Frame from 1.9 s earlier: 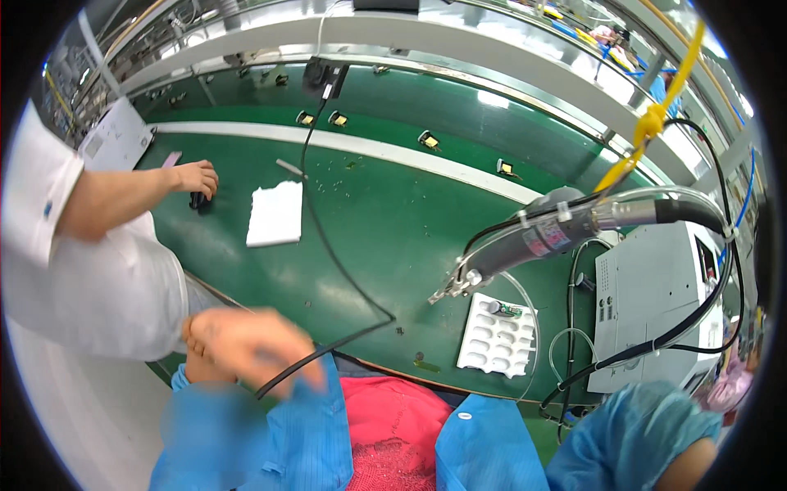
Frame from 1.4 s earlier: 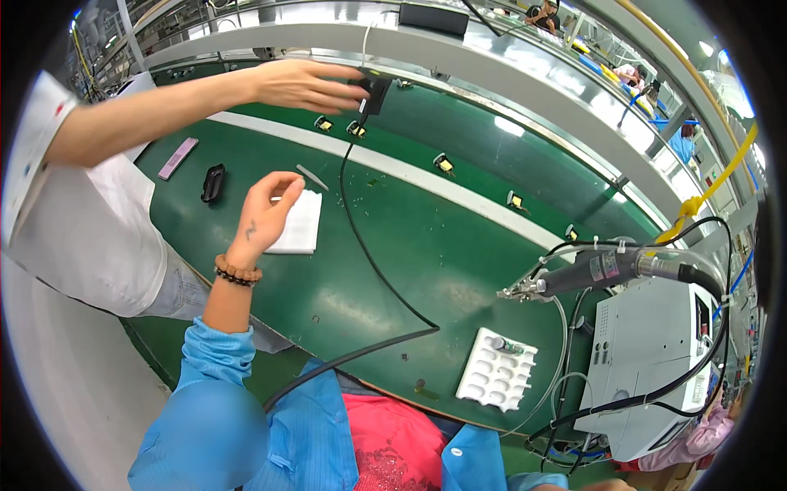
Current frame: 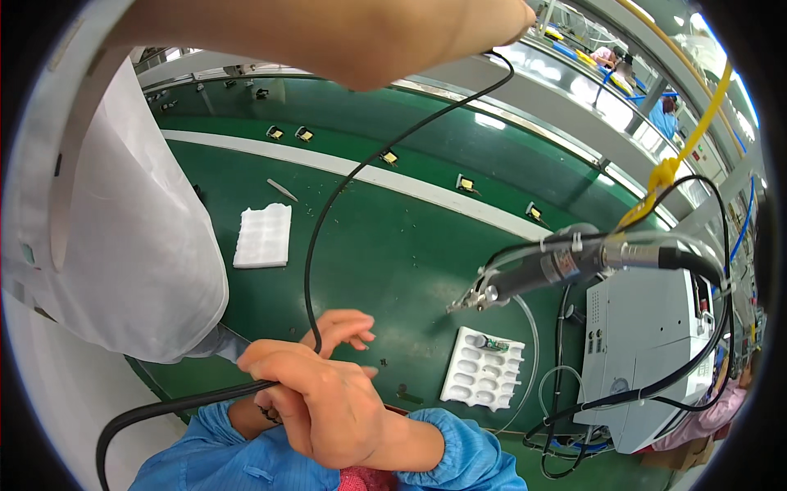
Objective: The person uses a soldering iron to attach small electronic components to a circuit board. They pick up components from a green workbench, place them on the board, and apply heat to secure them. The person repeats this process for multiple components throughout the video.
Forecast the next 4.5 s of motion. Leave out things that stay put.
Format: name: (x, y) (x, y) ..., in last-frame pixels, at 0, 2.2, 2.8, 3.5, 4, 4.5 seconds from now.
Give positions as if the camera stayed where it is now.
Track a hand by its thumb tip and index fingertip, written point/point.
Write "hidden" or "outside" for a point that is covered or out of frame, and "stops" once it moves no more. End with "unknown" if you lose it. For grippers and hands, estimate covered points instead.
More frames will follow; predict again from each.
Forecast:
left hand: (370, 369)/(369, 321) (218, 230)/(229, 249) (225, 246)/(241, 255) (238, 309)/(257, 288) (292, 267)/(296, 219) (387, 262)/(377, 221)

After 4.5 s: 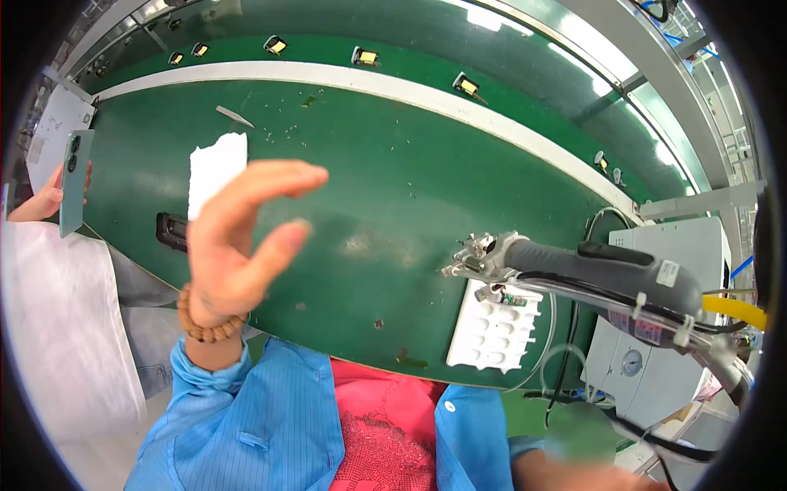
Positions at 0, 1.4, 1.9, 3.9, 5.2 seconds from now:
grey hanging electric screwdriver: (603, 280) (620, 236) (606, 243) (563, 289) (620, 335)
circuit board module with yellow battery: (275, 45) (275, 45) (275, 45) (290, 46) (436, 138)
circuit board module with yellow battery: (365, 56) (365, 56) (365, 56) (365, 56) (431, 185)
left hand: (310, 248)/(295, 175) (305, 197)/(307, 156) (232, 339)/(277, 331) (282, 48)/(281, 46) (410, 192)/(428, 157)

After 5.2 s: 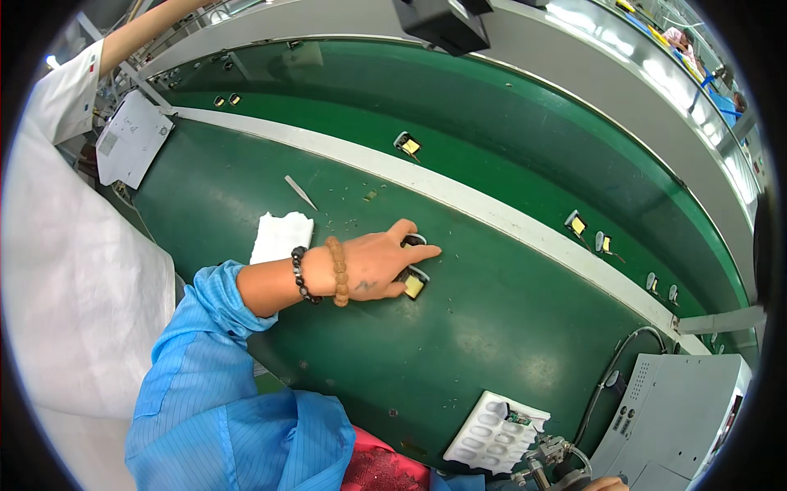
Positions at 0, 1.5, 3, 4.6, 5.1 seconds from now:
grey hanging electric screwdriver: (566, 476) (572, 488) outside outside hidden
circuit board module with yellow battery: (414, 242) (407, 267) hidden hidden hidden
circuit board module with yellow battery: (413, 284) (423, 298) stops
circuit board module with yellow battery: (575, 223) (575, 223) (567, 217) hidden (556, 278)
circuit board module with yellow battery: (604, 243) (604, 243) (604, 243) (559, 280) (548, 294)
left hand: (406, 280)/(431, 246) (258, 116)/(242, 111) (560, 205)/(534, 178) (552, 268)/(567, 259) (568, 261)/(570, 240)

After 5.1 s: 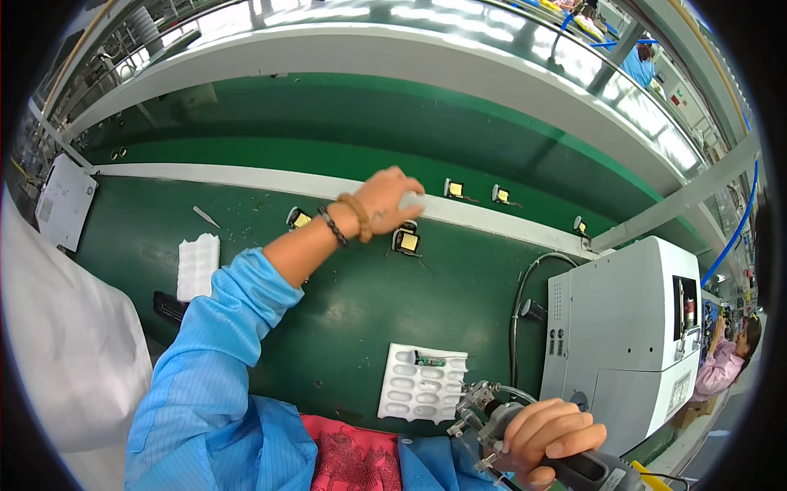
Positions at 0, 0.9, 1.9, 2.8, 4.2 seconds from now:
grey hanging electric screwdriver: (553, 452) (488, 407) (565, 432) (547, 435) (538, 438)
circuit board module with yellow battery: (454, 189) (463, 246) stops
circuit board module with yellow battery: (502, 194) (502, 194) (463, 205) (444, 229) (444, 229)
left hand: (418, 209)/(419, 193) (463, 242)/(451, 234) (460, 197)/(457, 190) (311, 251)/(287, 209) (304, 233)/(292, 210)
right hand: (533, 487)/(560, 450) (557, 477)/(578, 435) (561, 479)/(578, 442) (555, 481)/(572, 441) (549, 490)/(565, 449)

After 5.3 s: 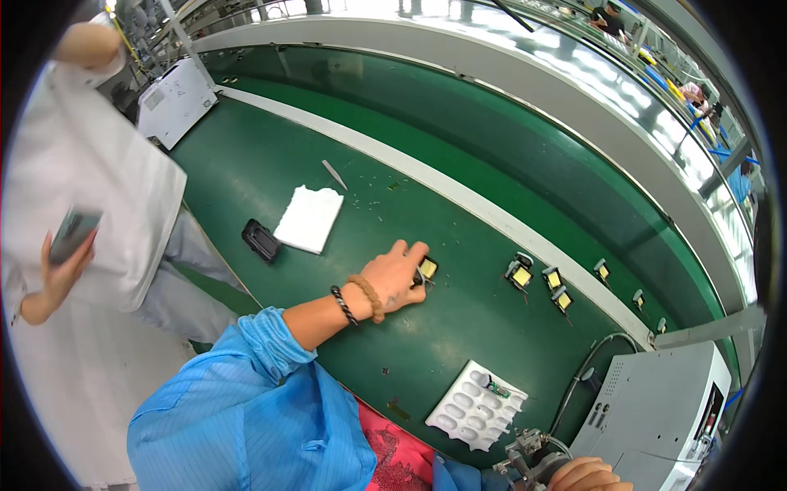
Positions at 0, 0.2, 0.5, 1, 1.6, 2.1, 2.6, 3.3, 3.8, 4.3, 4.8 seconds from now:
grey hanging electric screwdriver: (559, 473) outside outside outside (613, 467) (593, 473) (592, 475) (593, 478) (604, 480) (602, 485) (594, 486)
circuit board module with yellow battery: (425, 268) (445, 260) (493, 291) (560, 336) stops
circuit board module with yellow battery: (417, 280) (428, 272) (549, 338) (557, 359) stops
circuit board module with yellow battery: (603, 270) (603, 270) (603, 270) (603, 270) (603, 270) (603, 270) (603, 270) (603, 270) (541, 223) (560, 237) (509, 379)
circuit board module with yellow battery: (494, 387) (494, 387) (494, 387) (494, 387) (494, 387) (494, 387) (500, 385) (508, 243) (500, 122) (500, 122) hidden
left hand: (421, 285)/(419, 254) (444, 286)/(446, 254) (534, 348)/(551, 320) (561, 323)/(582, 290) (578, 245)/(579, 231) (573, 232)/(566, 224) (479, 391)/(494, 373) (492, 251)/(492, 231) (539, 219)/(540, 206) (549, 238)/(550, 224) (480, 373)/(495, 358)
right hand: outside outside outside outside outside/(619, 476) outside/(608, 486) outside/(610, 489) outside outside/(605, 487) outside/(601, 487) outside

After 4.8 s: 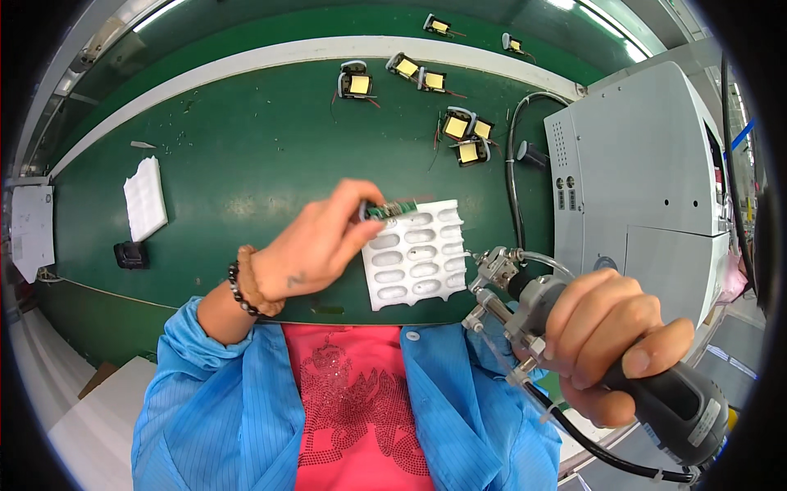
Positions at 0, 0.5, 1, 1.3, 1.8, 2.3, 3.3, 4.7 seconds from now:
grey hanging electric screwdriver: (609, 344) (596, 332) (529, 266) (512, 250) (493, 242) (477, 231) (578, 296) (578, 285)
circuit board module with yellow battery: (389, 210) (407, 216) (422, 231) (417, 229) (419, 230) (419, 231) (351, 183) hidden
circuit board module with yellow battery: (437, 25) (437, 25) (437, 25) (437, 25) (437, 25) (437, 25) (437, 25) (400, 208)
left hand: (365, 220)/(372, 193) (397, 232)/(400, 210) (404, 244)/(405, 219) (403, 243)/(403, 219) (403, 243)/(405, 220) (403, 244)/(405, 221) (358, 202)/(348, 169) (379, 224)/(382, 202)
right hand: (600, 439)/(636, 363) (591, 429)/(627, 349) (576, 388)/(590, 276) (549, 385)/(559, 257) (527, 378)/(533, 246) (500, 375)/(524, 222) (635, 413)/(655, 302) (612, 408)/(637, 286)

